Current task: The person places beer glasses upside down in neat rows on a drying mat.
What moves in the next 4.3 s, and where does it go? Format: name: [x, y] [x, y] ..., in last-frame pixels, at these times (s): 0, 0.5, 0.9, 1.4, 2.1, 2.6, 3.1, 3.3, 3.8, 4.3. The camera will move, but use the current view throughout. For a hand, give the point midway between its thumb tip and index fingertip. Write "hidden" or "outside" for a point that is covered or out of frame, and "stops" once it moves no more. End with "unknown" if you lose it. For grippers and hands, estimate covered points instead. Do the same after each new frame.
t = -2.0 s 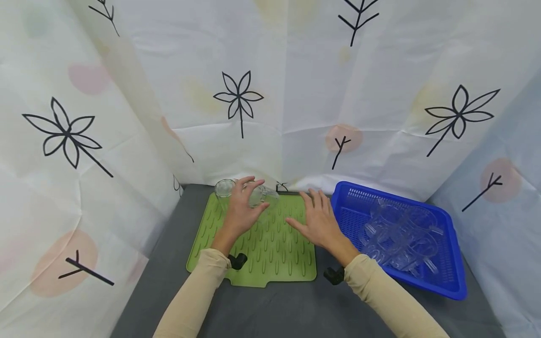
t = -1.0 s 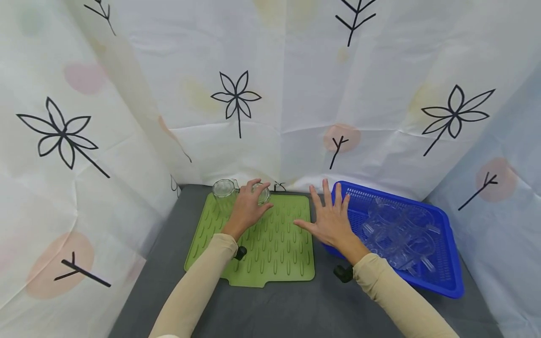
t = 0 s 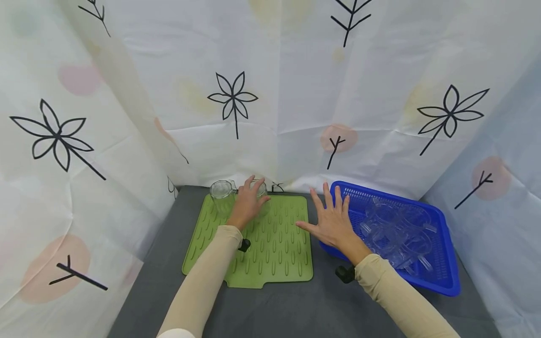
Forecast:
left hand: [267, 189] [265, 189] [265, 187] [255, 187] [223, 201] [212, 216] [213, 227] stops

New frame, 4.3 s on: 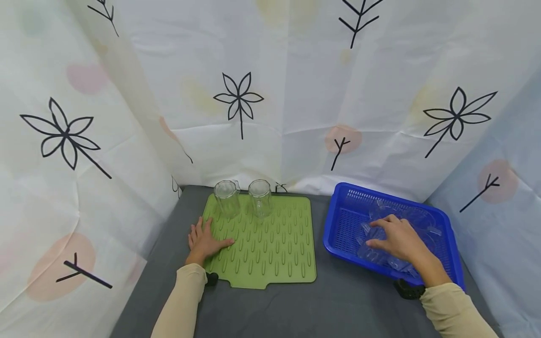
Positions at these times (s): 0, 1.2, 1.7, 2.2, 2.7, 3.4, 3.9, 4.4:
clear beer glass with handle: [374, 244] [368, 242] [365, 241] [359, 237] [358, 225] [344, 209] [333, 204] [320, 204]
right hand: [368, 238] [359, 238] [355, 237] [356, 227] [362, 216] [363, 199] [352, 194] [339, 194]

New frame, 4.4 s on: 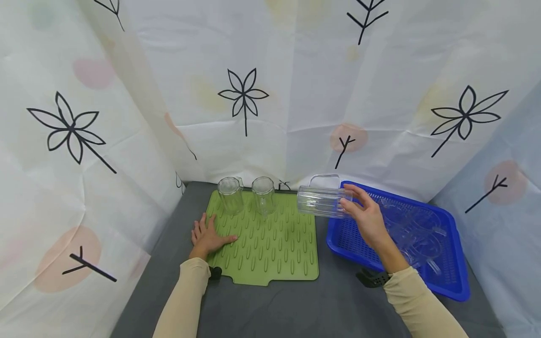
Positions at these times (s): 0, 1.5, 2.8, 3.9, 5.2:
clear beer glass with handle: [324, 202] [298, 201] [287, 205] [287, 207] [295, 200]
left hand: [222, 226] [219, 187] [279, 195] [286, 202] [309, 204]
right hand: [343, 193] [316, 193] [303, 197] [306, 202] [333, 201]

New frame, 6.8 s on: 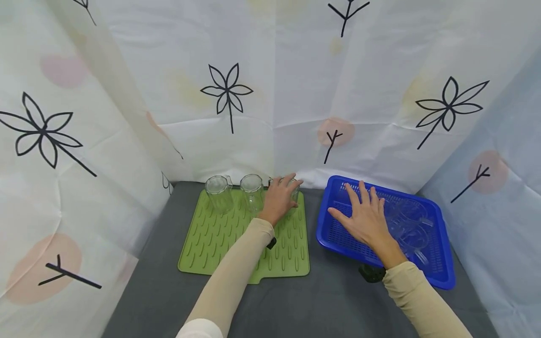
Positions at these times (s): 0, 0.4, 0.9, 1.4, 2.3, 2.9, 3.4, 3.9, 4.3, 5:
left hand: [299, 193] [301, 191] [298, 193] [286, 206] [252, 214] [218, 213] [208, 219] [209, 226] stops

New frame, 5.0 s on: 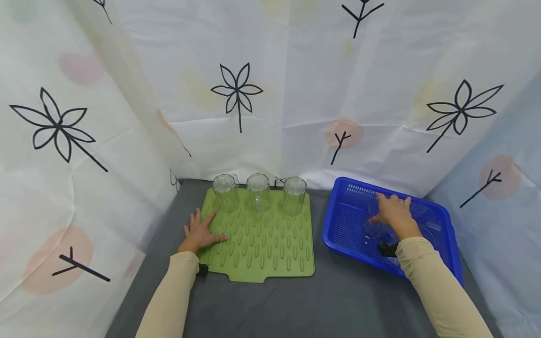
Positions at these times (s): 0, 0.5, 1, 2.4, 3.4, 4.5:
clear beer glass with handle: [378, 217] [370, 219] [367, 219] [353, 208] [318, 211] [280, 217]
right hand: [374, 207] [361, 212] [361, 216] [357, 199] [327, 204] [289, 213]

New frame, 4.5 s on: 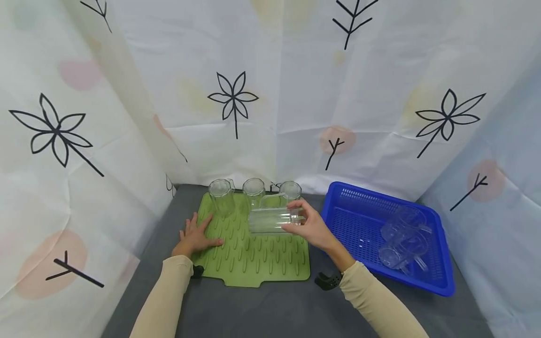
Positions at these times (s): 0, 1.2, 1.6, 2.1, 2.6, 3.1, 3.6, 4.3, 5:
clear beer glass with handle: [275, 221] [264, 223] [258, 221] [248, 225] [245, 225] [243, 225] [239, 226] [227, 225] [220, 227]
left hand: [214, 228] [210, 212] [225, 204] [229, 204] [232, 207] [233, 207] [231, 209] [225, 208] [225, 214]
right hand: [284, 217] [273, 220] [267, 220] [257, 223] [254, 223] [250, 223] [253, 225] [288, 212] [311, 207]

